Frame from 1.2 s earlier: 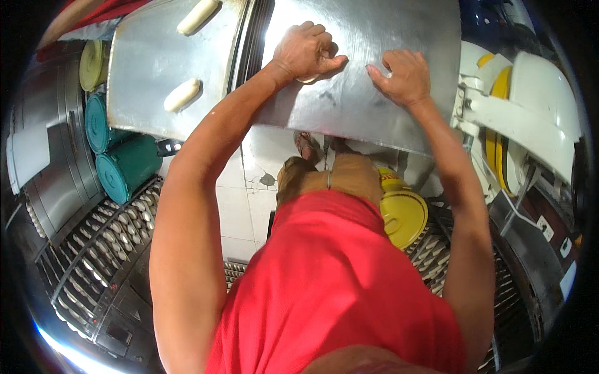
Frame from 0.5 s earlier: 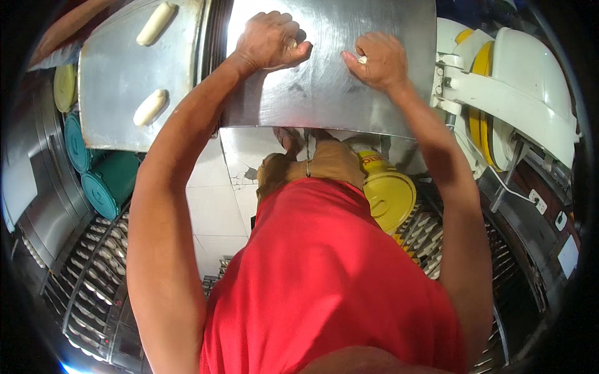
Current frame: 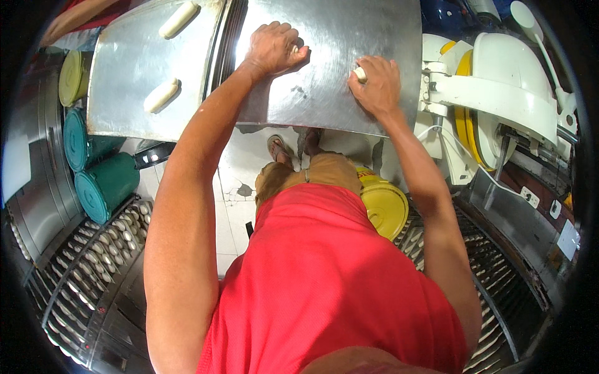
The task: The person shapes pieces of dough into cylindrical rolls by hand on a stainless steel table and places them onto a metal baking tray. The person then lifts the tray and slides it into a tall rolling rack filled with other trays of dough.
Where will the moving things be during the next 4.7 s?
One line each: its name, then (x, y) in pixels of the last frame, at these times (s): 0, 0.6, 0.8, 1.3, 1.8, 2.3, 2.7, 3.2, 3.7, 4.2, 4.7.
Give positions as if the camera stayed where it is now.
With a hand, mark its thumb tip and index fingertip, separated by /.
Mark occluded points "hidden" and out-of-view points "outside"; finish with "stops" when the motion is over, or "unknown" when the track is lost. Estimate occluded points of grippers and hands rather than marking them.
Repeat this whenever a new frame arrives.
dough roll: (290, 50) (289, 52) (291, 52) (291, 60) (291, 63) (288, 63) (286, 73) (290, 71) (295, 70) (300, 68) (293, 65)
dough roll: (362, 74) (365, 75) (359, 67) (361, 74) (364, 77) (364, 79) (359, 85) (354, 60) (381, 71) (361, 80) (359, 55)
left hand: (306, 48)/(291, 43) (304, 49)/(292, 43) (306, 50)/(292, 43) (308, 64)/(292, 54) (308, 67)/(292, 55) (310, 69)/(294, 61) (308, 85)/(288, 56) (308, 30)/(276, 4) (309, 45)/(280, 20) (319, 67)/(306, 35) (285, 77)/(289, 53)
right hand: (353, 76)/(359, 62) (355, 70)/(361, 56) (344, 60)/(353, 54) (345, 70)/(359, 67) (347, 75)/(363, 72) (346, 83)/(356, 66) (345, 92)/(358, 67) (339, 44)/(356, 24) (335, 59)/(353, 33) (352, 87)/(357, 55) (363, 62)/(359, 46)

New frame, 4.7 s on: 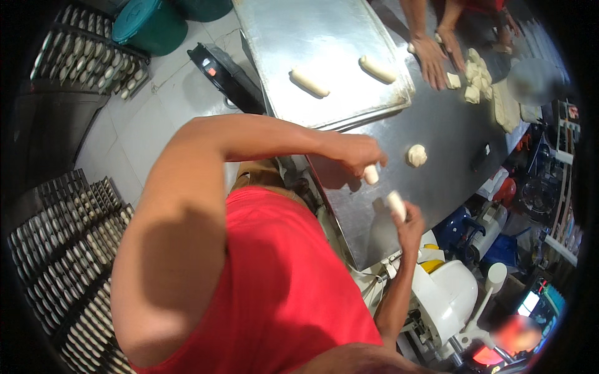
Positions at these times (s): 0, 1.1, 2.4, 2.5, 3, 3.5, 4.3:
dough roll: (370, 171) (335, 104) (323, 91) (312, 89) (299, 83) stops
dough roll: (397, 205) (400, 90) (392, 92) (375, 71) (366, 75) stops
dough roll: (310, 82) (310, 82) (310, 82) (310, 82) (287, 33) (279, 33) (279, 33)
dough roll: (378, 69) (378, 69) (378, 69) (378, 69) (333, 21) (346, 28) (346, 28)
left hand: (357, 170)/(375, 161) (326, 114)/(346, 104) (311, 96)/(329, 83) (300, 89)/(316, 77) (283, 47)/(296, 26) (273, 49)/(275, 26) (266, 85)/(262, 80)
right hand: (392, 209)/(401, 199) (393, 101)/(400, 87) (391, 103)/(397, 87) (375, 86)/(380, 71) (344, 31)/(351, 18) (369, 43)/(386, 33) (386, 62)/(394, 65)

